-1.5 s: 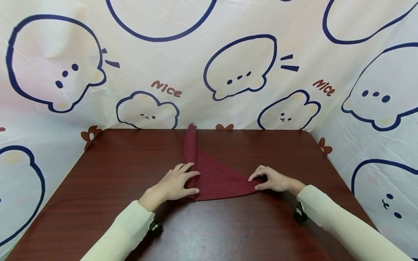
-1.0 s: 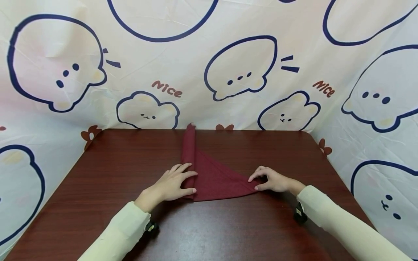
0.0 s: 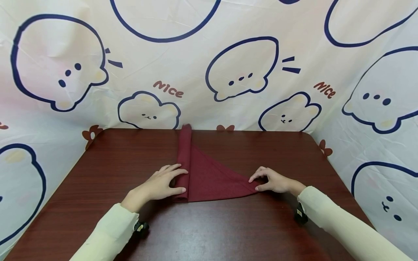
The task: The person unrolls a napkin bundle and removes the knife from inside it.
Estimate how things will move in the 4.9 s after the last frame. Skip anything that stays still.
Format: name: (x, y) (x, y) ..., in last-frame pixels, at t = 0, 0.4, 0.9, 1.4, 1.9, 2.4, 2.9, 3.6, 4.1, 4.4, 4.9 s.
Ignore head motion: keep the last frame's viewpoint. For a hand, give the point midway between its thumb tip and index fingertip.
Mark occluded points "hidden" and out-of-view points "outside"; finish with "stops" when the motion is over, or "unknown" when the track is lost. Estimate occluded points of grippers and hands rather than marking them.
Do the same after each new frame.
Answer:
left hand: (182, 181) (177, 180) (173, 180) (174, 179) (183, 179) (183, 183) (180, 183) (177, 183) (174, 183) stops

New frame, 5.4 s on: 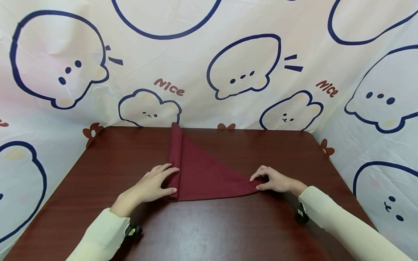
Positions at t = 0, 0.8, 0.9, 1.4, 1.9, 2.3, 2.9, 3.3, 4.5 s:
left hand: (173, 179) (180, 180) (179, 182) (176, 183) (171, 181) (166, 180) (160, 180) (159, 180) (164, 181)

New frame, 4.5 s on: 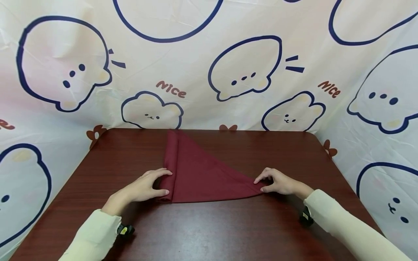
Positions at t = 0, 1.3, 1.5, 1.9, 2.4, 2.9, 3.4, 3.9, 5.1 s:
dark red cloth napkin: (201, 174) (216, 175) (216, 175) (216, 175) (216, 174) (216, 174) (214, 174) (211, 174) (209, 175)
left hand: (166, 182) (181, 180) (183, 177) (187, 179) (187, 181) (189, 184) (183, 185) (173, 184) (168, 181)
right hand: (253, 187) (267, 189) stops

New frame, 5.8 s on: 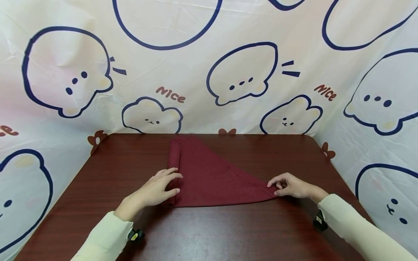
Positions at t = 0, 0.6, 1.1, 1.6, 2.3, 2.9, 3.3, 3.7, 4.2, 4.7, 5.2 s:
dark red cloth napkin: (208, 177) (208, 177) (207, 176) (206, 176) (204, 176) (202, 176) stops
left hand: (176, 183) (176, 189) (176, 190) (172, 190) (164, 190) (156, 190) (156, 189) (163, 182) (168, 189) (164, 190) (157, 190)

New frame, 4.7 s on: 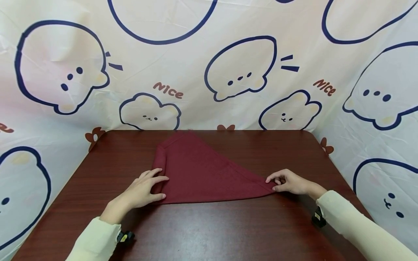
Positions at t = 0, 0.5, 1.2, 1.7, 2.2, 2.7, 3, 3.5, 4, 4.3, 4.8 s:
left hand: (163, 187) (155, 187) (147, 187) (148, 185) (158, 184) (155, 187) (152, 186) (147, 185) (142, 185) stops

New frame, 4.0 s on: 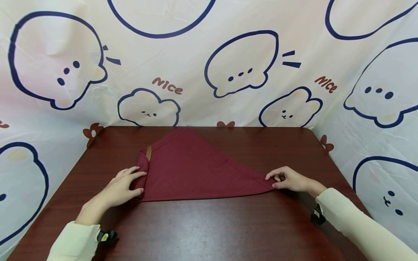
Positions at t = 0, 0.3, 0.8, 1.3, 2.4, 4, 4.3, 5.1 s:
wooden knife: (149, 153) (149, 153) (149, 153) (149, 154) (148, 154) (138, 156) stops
left hand: (141, 182) (141, 182) (142, 181) (147, 184) (140, 183) (127, 181) (129, 181) (137, 184)

